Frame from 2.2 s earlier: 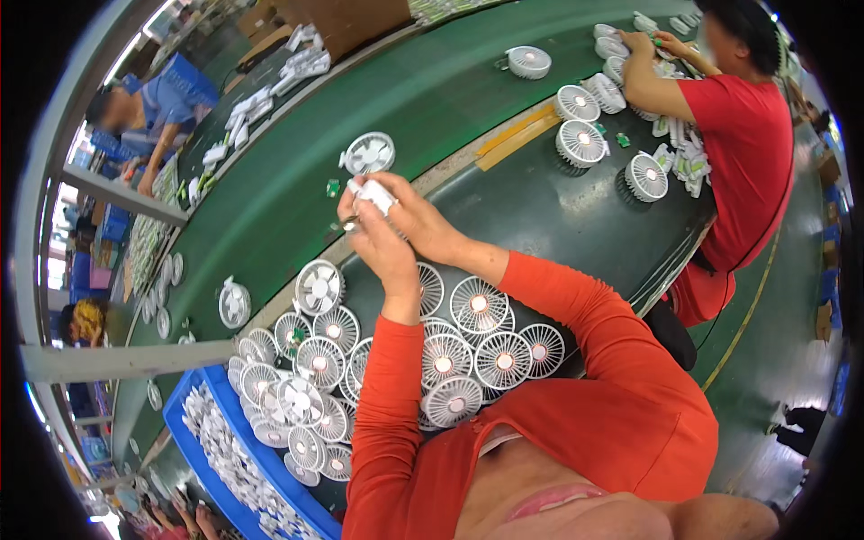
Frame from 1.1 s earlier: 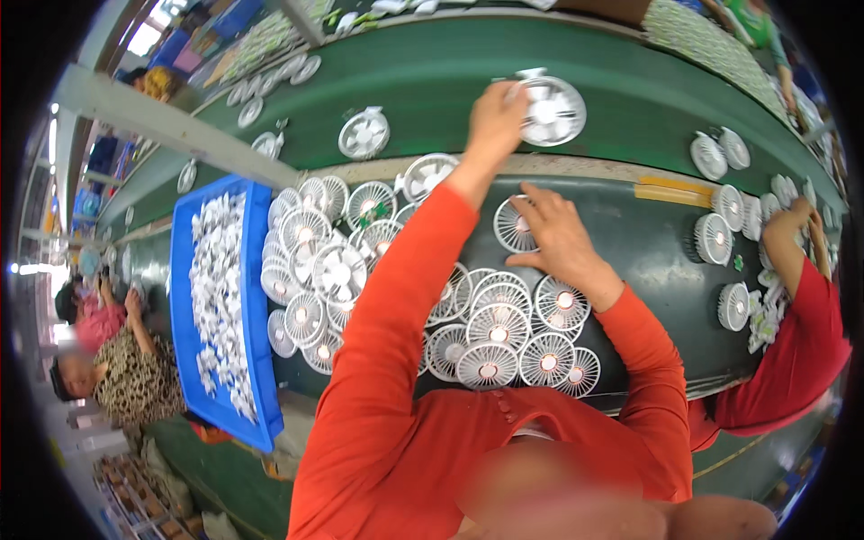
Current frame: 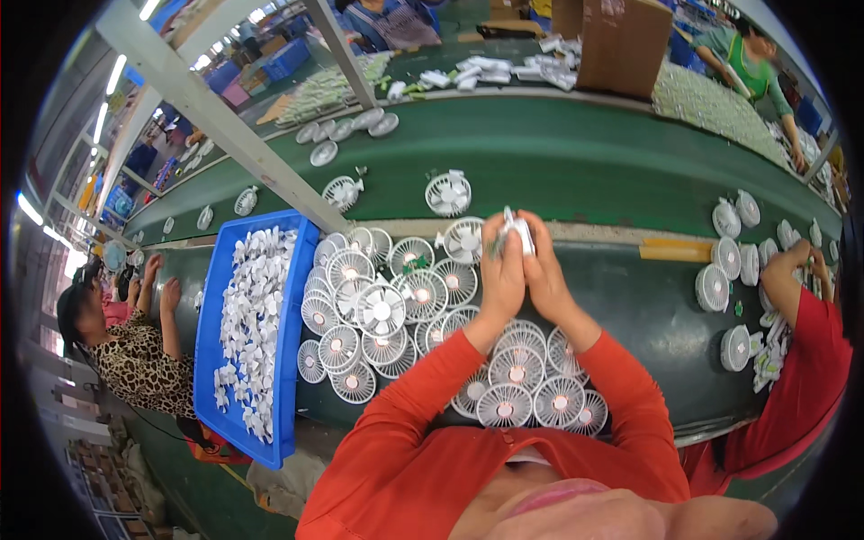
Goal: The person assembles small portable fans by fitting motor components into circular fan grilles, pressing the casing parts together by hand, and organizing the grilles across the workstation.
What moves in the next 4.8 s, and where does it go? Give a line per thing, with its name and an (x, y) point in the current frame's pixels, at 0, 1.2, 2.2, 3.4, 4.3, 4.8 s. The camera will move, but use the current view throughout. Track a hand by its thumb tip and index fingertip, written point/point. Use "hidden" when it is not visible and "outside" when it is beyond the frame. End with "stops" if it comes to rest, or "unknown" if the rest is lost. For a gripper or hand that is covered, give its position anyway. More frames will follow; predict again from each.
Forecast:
white fan housing with blades: (509, 236) (653, 213) hidden hidden hidden hidden
round white fan grille: (524, 238) (653, 216) hidden hidden hidden hidden
white fan housing with blades: (464, 240) (479, 216) (697, 217) (697, 217) hidden hidden
white fan housing with blades: hidden hidden (350, 300) (602, 181) (661, 188) (661, 188)
round white fan grille: (454, 282) (454, 282) (445, 264) (611, 181) (663, 187) (663, 187)
white fan housing with blades: (342, 193) (342, 193) (342, 193) (342, 193) (468, 175) (471, 183)
left hand: (506, 233)/(511, 218) (453, 237)/(444, 228) (359, 269)/(367, 248) (550, 213)/(531, 188) (455, 176)/(450, 172) (448, 186)/(449, 179)
right hand: (520, 255)/(522, 214) (488, 245)/(499, 232) (467, 278)/(437, 226) (601, 181)/(616, 163) (594, 199)/(594, 189) (598, 200)/(598, 190)

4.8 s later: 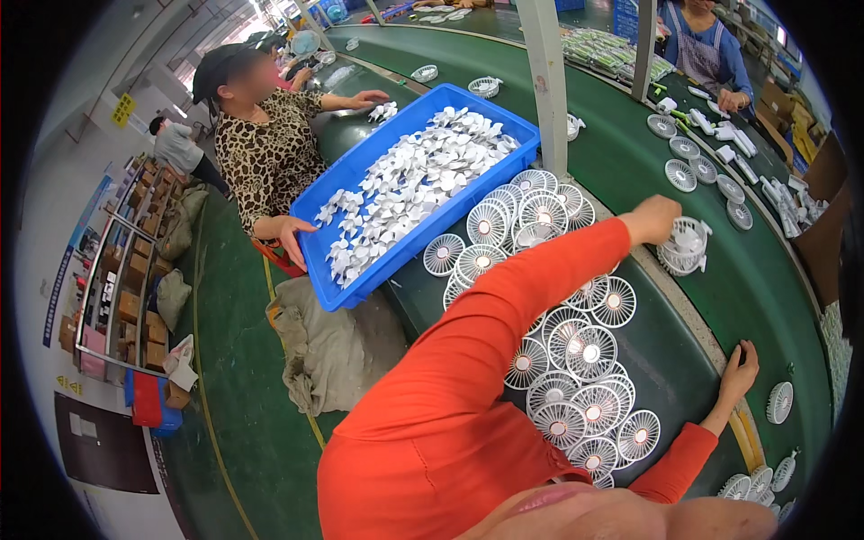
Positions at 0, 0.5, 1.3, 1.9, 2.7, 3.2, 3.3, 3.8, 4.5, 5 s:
white fan housing with blades: (683, 244) (585, 208) (590, 231) (591, 227) (587, 226) (584, 231) (584, 234) (592, 232) stops
round white fan grille: hidden hidden (747, 217) (665, 316) (638, 348) stops
round white fan grille: hidden hidden hidden (683, 352) (667, 371) stops
round white fan grille: (680, 174) (680, 174) (680, 174) (680, 174) (711, 289) (714, 342) (708, 361) stops
round white fan grille: (661, 126) (661, 126) (661, 126) (661, 126) (661, 126) (661, 126) (661, 126) (661, 126) (684, 289) (671, 329)
round white fan grille: hidden hidden (711, 170) (711, 170) (711, 170) (711, 170) (711, 170) (724, 300) (756, 373) (727, 368)
round white fan grille: hidden hidden (725, 189) (725, 189) (725, 189) (725, 189) (725, 189) (725, 189) (750, 384) (716, 391)
left hand: (664, 227)/(668, 223) (553, 201)/(559, 188) (562, 224)/(565, 214) (563, 221)/(565, 212) (573, 226)/(574, 221) (571, 229)/(573, 224) (573, 230)/(577, 224) (569, 214)/(572, 204) (690, 281)/(696, 254) (689, 294)/(692, 278)
right hand: (737, 349)/(743, 343) (735, 340)/(747, 331) (740, 233)/(755, 216) (689, 331)/(682, 290) (738, 254)/(740, 246) (722, 318)/(722, 317) (740, 317)/(740, 313) (730, 315)/(735, 316) (742, 357)/(762, 346) (710, 376)/(719, 344)

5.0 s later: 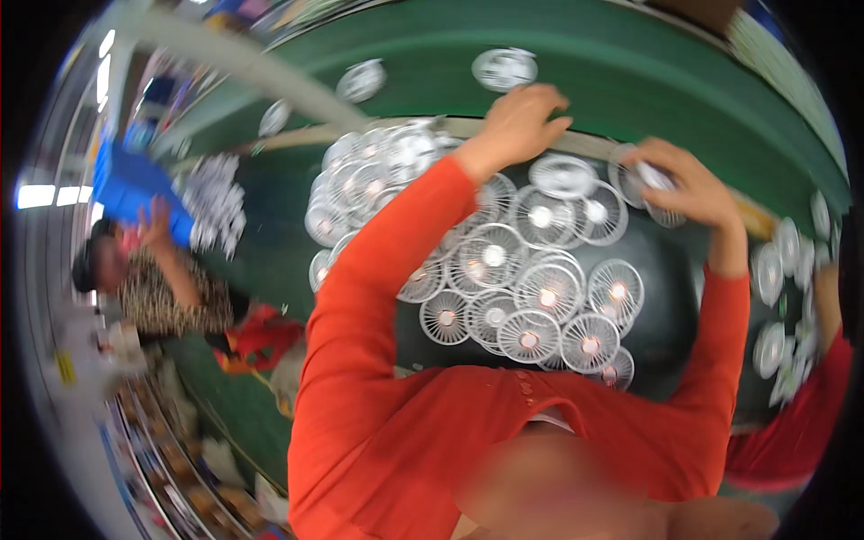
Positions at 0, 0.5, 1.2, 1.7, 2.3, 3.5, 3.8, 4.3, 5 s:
white fan housing with blades: (505, 69) (579, 105) (543, 200) (485, 268) (442, 261) (480, 213) (491, 217) (511, 159) (475, 139)
round white fan grille: (632, 175) (645, 199) (580, 199) (498, 278) (435, 260) (481, 211) (494, 215) (513, 156) (478, 138)
round white fan grille: (655, 178) hidden hidden (632, 213) stops
round white fan grille: (666, 205) (663, 268) stops
left hand: (566, 126)/(559, 108) (551, 95)/(550, 88) (515, 173)/(545, 158) (448, 225)/(480, 203) (397, 231)/(445, 213) (427, 180)/(477, 165) (437, 178)/(486, 165) (445, 118)/(503, 103) (439, 124)/(493, 107)
right hand: (651, 188)/(636, 150) (646, 198)/(633, 168) (604, 192)/(594, 145) (489, 308)/(494, 231) (430, 473)/(285, 373) outside outside outside (499, 375)/(407, 280)

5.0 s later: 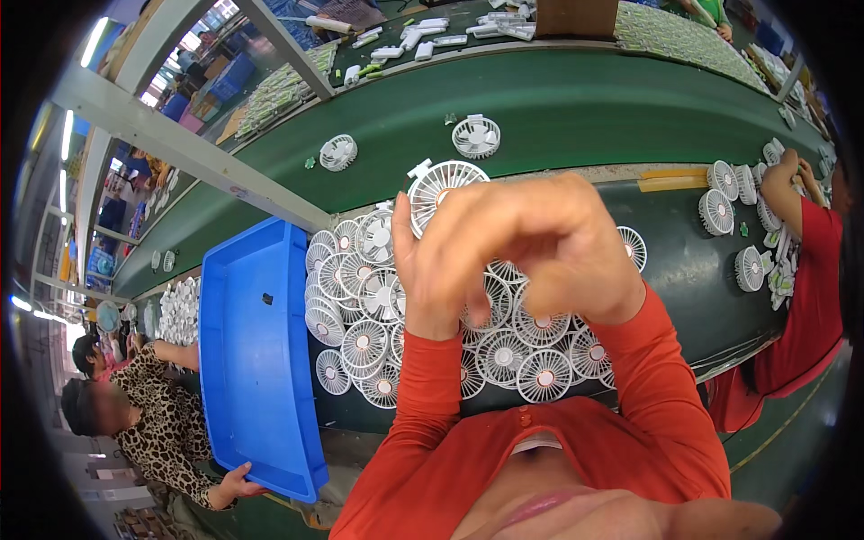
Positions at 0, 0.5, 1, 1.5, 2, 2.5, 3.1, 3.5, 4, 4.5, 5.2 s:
white fan housing with blades: (447, 196) (481, 209) (477, 203) (516, 164) (706, 144) stops
white fan housing with blades: (475, 136) (475, 136) (475, 136) (475, 136) (561, 124) (455, 176) (455, 241) (472, 211) (541, 178) (628, 205) (697, 231)
round white fan grille: (450, 193) (485, 203) (489, 199) (525, 164) (708, 142) stops
round white fan grille: (523, 211) (523, 211) (523, 211) (523, 211) (523, 211) (528, 185) (504, 207) (507, 194) (523, 179) (581, 201) (655, 220)
left hand: (405, 198)/(445, 171) (421, 195)/(453, 173) (463, 217)/(442, 182) (527, 178)/(502, 139) (531, 122)/(512, 118) (434, 168)/(439, 161) (478, 180)/(496, 172) (522, 207)/(500, 186) (500, 179)/(494, 164) (484, 169)/(477, 153) (520, 191)/(504, 163)
right hand: (551, 316)/(456, 287) (483, 263)/(473, 174) (495, 234)/(471, 172) (532, 152)/(523, 135) (548, 223)/(542, 183) (542, 182)/(539, 175) (515, 238)/(497, 167) (541, 196)/(499, 195) (520, 187)/(502, 160) (507, 186)/(486, 148) (529, 170)/(474, 177)

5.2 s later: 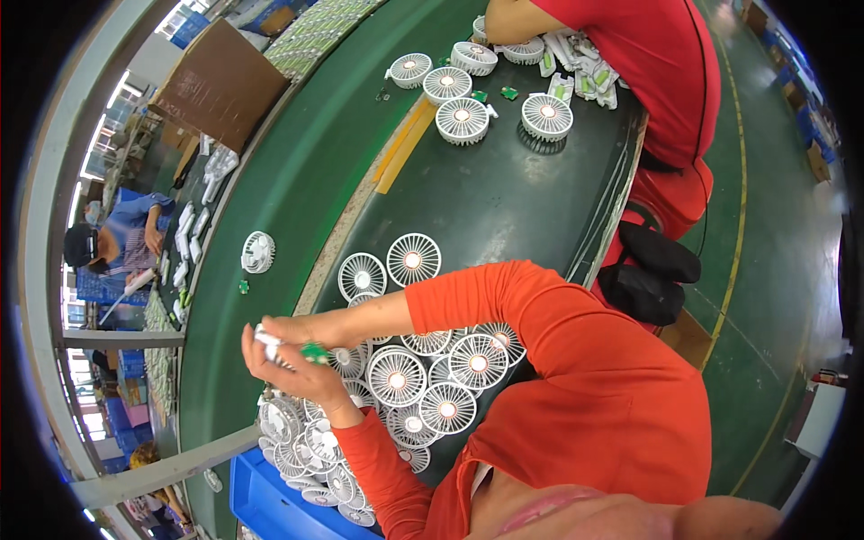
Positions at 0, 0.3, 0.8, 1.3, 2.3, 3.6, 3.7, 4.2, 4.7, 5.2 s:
white fan housing with blades: (327, 436) (327, 436) (327, 436) (327, 436) (327, 436) (319, 447) (319, 432) (265, 405) (289, 375) (272, 402)
white fan housing with blades: (277, 346) (265, 357) (254, 309) (268, 228) stops
white fan housing with blades: (258, 251) (258, 251) (258, 251) (258, 251) (300, 329) (223, 356) stops
round white fan grille: (283, 339) (271, 350) (261, 304) (272, 217) stops
round white fan grille: (362, 278) (362, 278) (362, 278) (362, 278) (283, 345) (221, 354) stops
round white fan grille: hidden hidden hidden hidden hidden (341, 352) (337, 349) (317, 329) (298, 332) (271, 387)
left hand: (272, 348)/(252, 337) (244, 363)/(254, 332) (262, 312)/(272, 300) (274, 230)/(271, 238) (274, 327)/(285, 298) (315, 426)/(307, 415) (316, 412)/(309, 409) (262, 382)/(260, 368) (279, 348)/(281, 330) (294, 360)/(282, 346)
right hand: (261, 330)/(261, 350) (296, 388)/(246, 333) (268, 315)/(260, 295) (354, 248)/(331, 220) (321, 336)/(306, 313) (330, 313)/(293, 308) (370, 333)/(326, 335) (339, 315)/(326, 312) (304, 308)/(289, 292) (309, 367)/(283, 323)

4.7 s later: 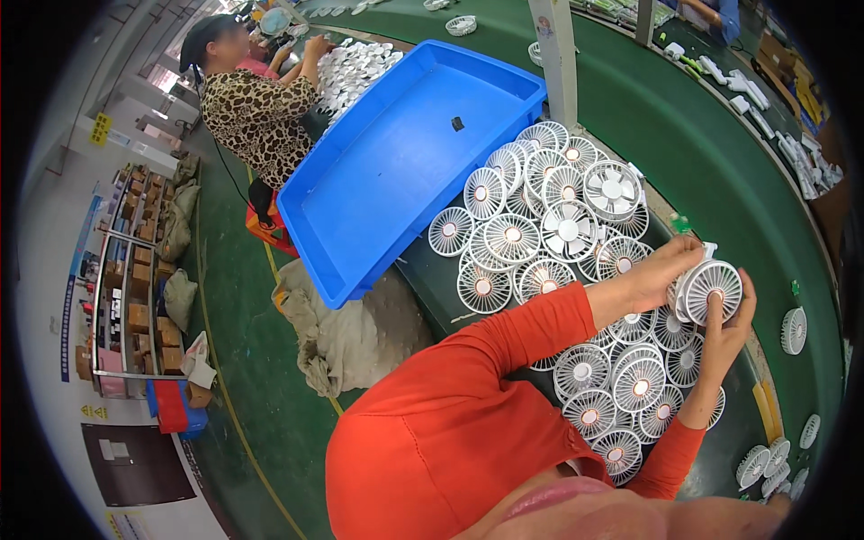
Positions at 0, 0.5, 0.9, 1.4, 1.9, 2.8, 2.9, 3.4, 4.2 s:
white fan housing with blades: (612, 189) (612, 189) (612, 189) (603, 187) (655, 220) (703, 268) (717, 290) (740, 337) (757, 389)
white fan housing with blades: (698, 290) (704, 290) (735, 281) (810, 332) (810, 332) hidden hidden hidden hidden
round white fan grille: (713, 293) (714, 292) (744, 280) (812, 332) (812, 332) hidden hidden hidden hidden
round white fan grille: hidden hidden (675, 323) (677, 321) (731, 272) (710, 281) (720, 298) (739, 341) (754, 390)
left hand: (693, 242)/(704, 247) (699, 288)/(706, 265) (696, 297)/(702, 257) (602, 164)/(599, 152) (644, 184)/(641, 181) (679, 244)/(684, 227) (689, 243)/(696, 225) (576, 399)/(613, 380) (566, 444)/(600, 440)
right hand: (718, 292)/(731, 274) (706, 335)/(717, 266) (735, 284)/(748, 257) (665, 339)/(689, 292) (718, 283)/(734, 276) (673, 279)/(708, 238) (685, 273)/(711, 231) (715, 379)/(738, 362) (654, 525)/(661, 528)

